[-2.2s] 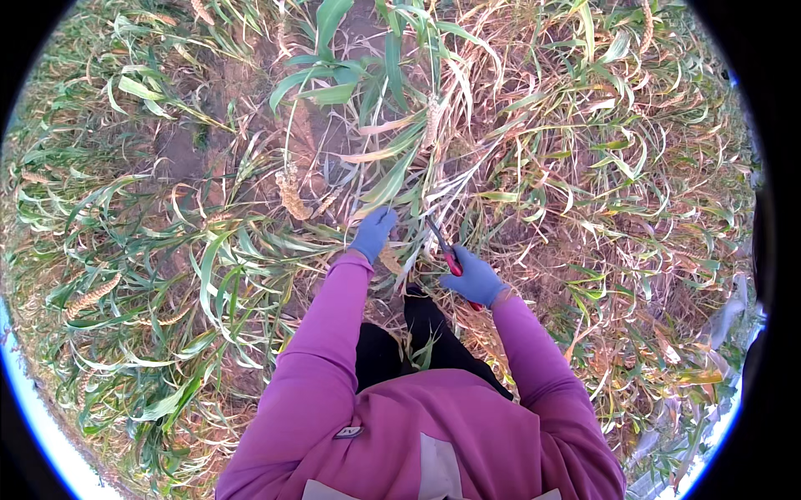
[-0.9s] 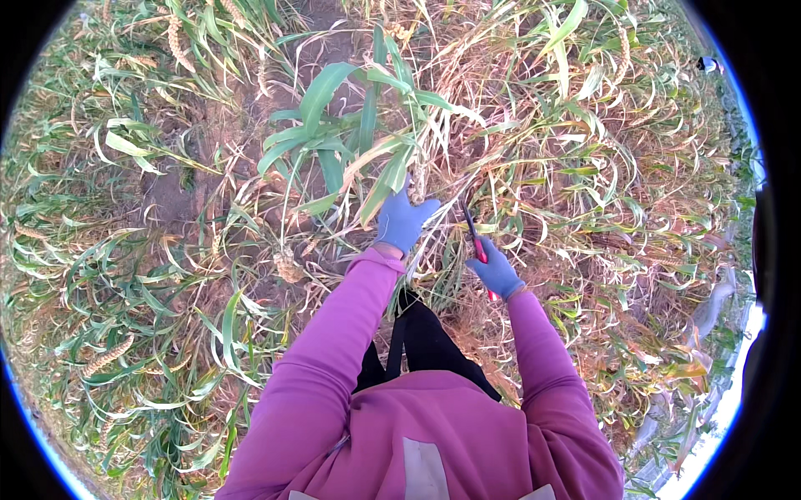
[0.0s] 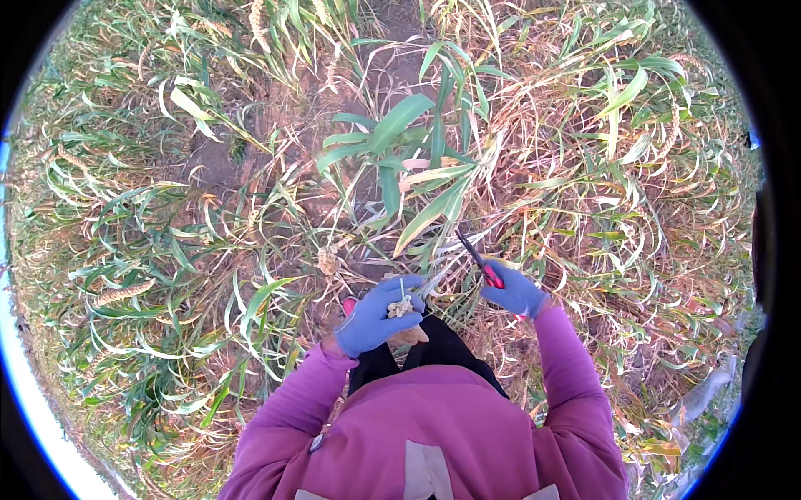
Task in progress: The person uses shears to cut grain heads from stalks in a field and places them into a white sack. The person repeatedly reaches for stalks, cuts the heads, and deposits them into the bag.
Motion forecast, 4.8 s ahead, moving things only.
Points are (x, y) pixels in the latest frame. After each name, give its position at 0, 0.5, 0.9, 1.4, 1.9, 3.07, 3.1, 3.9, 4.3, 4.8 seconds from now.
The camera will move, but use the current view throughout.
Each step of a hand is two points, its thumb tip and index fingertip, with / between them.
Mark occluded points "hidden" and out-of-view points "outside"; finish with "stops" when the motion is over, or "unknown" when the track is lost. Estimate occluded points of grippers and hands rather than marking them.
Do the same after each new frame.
red-handled pruning shears: (484, 267) (384, 243) (423, 283) (404, 257) (409, 155) (416, 171) (415, 171) (394, 315) (382, 301) (424, 250)
bunch of millet heads: (404, 317) (341, 258) (367, 325) (374, 320) (366, 342) (381, 325) (384, 328) (375, 346) (375, 358) (387, 363)
left hand: (417, 320)/(421, 302) (359, 263)/(356, 256) (377, 329)/(378, 327) (380, 323)/(381, 321) (375, 338)/(375, 338) (387, 323)/(393, 317) (388, 324)/(395, 318) (376, 330)/(385, 322) (375, 343)/(380, 339) (386, 349)/(396, 346)
right hand: (481, 294)/(481, 267) (391, 272)/(388, 232) (417, 306)/(424, 293) (397, 271)/(405, 263) (402, 161)/(403, 161) (416, 181)/(415, 177) (413, 182)/(412, 178) (396, 325)/(398, 308) (380, 311)/(385, 301) (426, 254)/(432, 243)

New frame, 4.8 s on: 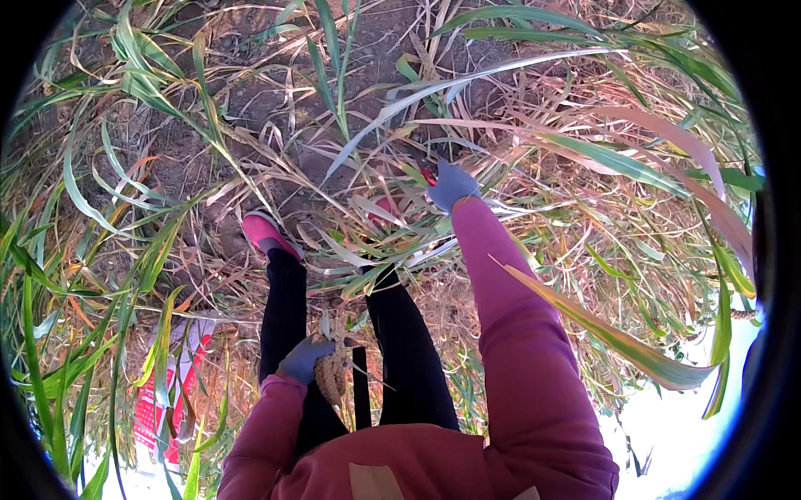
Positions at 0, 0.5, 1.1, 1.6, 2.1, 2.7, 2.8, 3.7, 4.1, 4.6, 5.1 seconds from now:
red-handled pruning shears: (429, 177) (476, 200) (441, 113) (452, 304) (464, 294) (436, 318) (430, 315) (464, 388) (414, 360) (525, 216) (503, 206)
bunch of millet heads: (329, 367) (332, 358) (334, 350) (406, 340) (425, 309) (378, 296) (378, 296) (309, 394) (391, 410) (407, 344) (431, 319)
left hand: (332, 345)/(343, 334) (334, 335)/(343, 327) (334, 335)/(346, 326) (411, 348)/(416, 329) (431, 318)/(434, 302) (384, 312)/(381, 298) (383, 310)/(379, 296) (314, 377)/(318, 364) (402, 392)/(405, 369) (417, 350)/(414, 336) (436, 332)/(432, 315)
right hand: (431, 188)/(445, 173) (468, 206)/(473, 204) (423, 117)/(427, 118) (453, 316)/(458, 303) (452, 315)/(458, 303) (430, 335)/(428, 332) (423, 326)/(420, 331) (447, 397)/(448, 392) (404, 385)/(400, 363) (514, 220)/(517, 222) (500, 210)/(502, 209)

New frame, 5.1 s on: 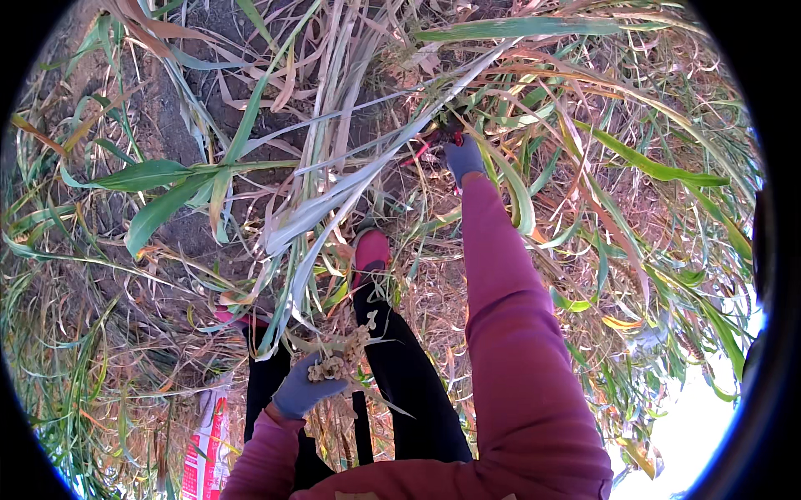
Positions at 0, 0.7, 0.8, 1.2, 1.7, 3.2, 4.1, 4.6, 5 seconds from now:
red-handled pruning shears: (448, 135) (412, 260) (412, 247) (483, 137) (499, 127) (520, 155) (520, 114) (508, 143) (502, 274)
bunch of millet heads: (335, 365) (376, 299) (365, 294) (364, 317) (371, 306) (443, 218) (464, 188) (460, 181) (362, 326)
left hand: (343, 384)/(340, 356) (346, 289)/(359, 261) (333, 277)/(349, 253) (359, 306)/(364, 282) (365, 307)/(367, 284) (459, 208)/(455, 180) (483, 183)/(481, 155) (476, 183)/(476, 153) (367, 325)/(367, 289)
right hand: (444, 142)/(451, 138) (395, 299)/(394, 266) (404, 286)/(389, 267) (460, 150)/(477, 142) (485, 140)/(496, 132) (507, 175)/(513, 162) (511, 124)/(497, 118) (502, 170)/(505, 167) (485, 293)/(493, 280)

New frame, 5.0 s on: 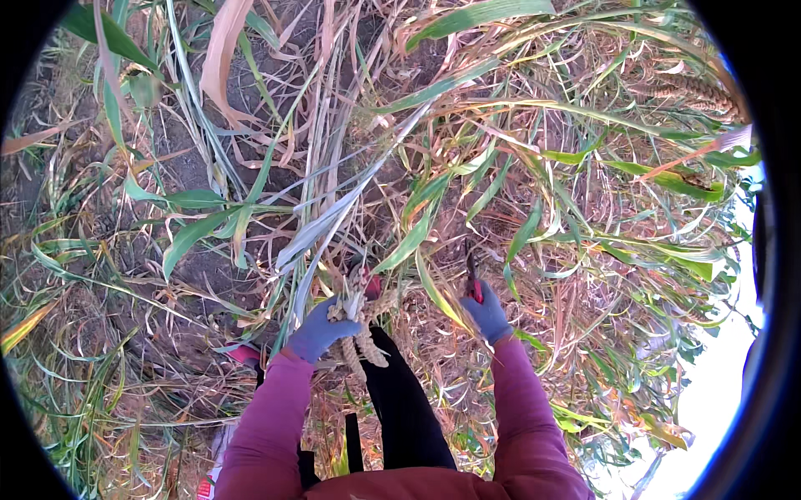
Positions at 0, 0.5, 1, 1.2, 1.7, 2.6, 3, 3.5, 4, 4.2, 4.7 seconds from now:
red-handled pruning shears: (474, 281) (424, 445) (696, 358) (713, 240) (712, 245) (658, 319) (673, 273) (603, 452) (606, 449) (587, 454) (527, 458)
bunch of millet heads: (357, 330) (249, 481) outside outside hidden outside (533, 488) outside outside outside outside
left hand: (360, 326)/(359, 302) (233, 476)/(227, 455) outside outside unknown
right hand: (462, 299)/(468, 288) (412, 466)/(428, 429) (700, 363)/(686, 345) (728, 215)/(706, 212) (718, 246)/(701, 232) (654, 340)/(651, 305) (678, 298)/(641, 294) (640, 425)/(602, 437) (626, 445)/(586, 452) (620, 438)/(579, 441) outside/(487, 443)

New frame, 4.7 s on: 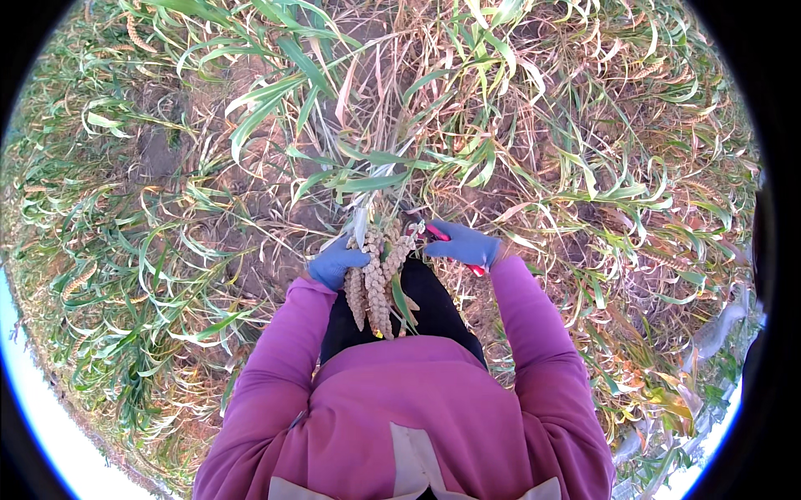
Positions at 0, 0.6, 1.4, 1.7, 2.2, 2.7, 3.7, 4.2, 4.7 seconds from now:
red-handled pruning shears: (434, 231) (436, 245) (245, 347) (236, 348) (231, 338) (232, 347) (84, 333) (70, 268) (93, 288)
bunch of millet heads: (378, 272) (287, 357) outside (246, 459) hidden hidden hidden hidden hidden
small bunch of millet heads: hidden hidden hidden hidden hidden hidden (67, 332) (74, 314) (96, 320)
left hand: (365, 259)/(376, 240) (273, 372)/(278, 330) outside (248, 478)/(253, 469) (264, 461)/(271, 464) (261, 485)/(269, 486) (138, 370)/(135, 363) (84, 287)/(88, 282) (117, 298)/(119, 297)
right hand: (426, 251)/(421, 228) (433, 257)/(433, 253) (257, 360)/(260, 351) (243, 360)/(246, 344) (239, 354)/(239, 330) (239, 365)/(239, 340) (91, 344)/(88, 332) (75, 281)/(73, 265) (95, 294)/(96, 280)

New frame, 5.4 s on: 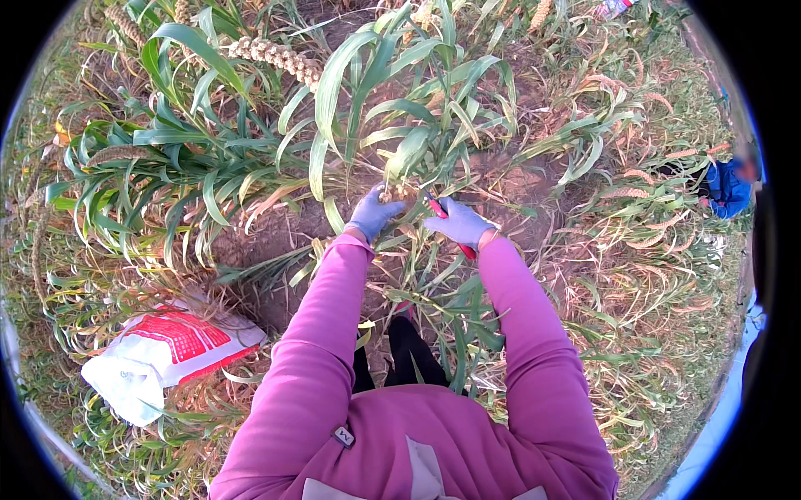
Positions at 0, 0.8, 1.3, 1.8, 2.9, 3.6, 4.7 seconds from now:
red-handled pruning shears: (437, 209) (435, 333) (437, 332) (433, 260) (395, 342) (392, 363) (374, 380)
small bunch of millet heads: (390, 196) (254, 276) (219, 302) (271, 287) (335, 282) (295, 377) (302, 377)
left hand: (404, 203)/(395, 188) (258, 263)/(259, 261) (217, 289)/(217, 282) (275, 305)/(275, 298) (333, 296)/(349, 271) (305, 385)/(317, 375) (318, 385)/(326, 378)
right hand: (426, 223)/(437, 207) (427, 344)/(437, 337) (432, 319)/(431, 329) (442, 238)/(436, 243) (380, 342)/(385, 337) (375, 368)/(380, 359) (363, 390)/(371, 395)

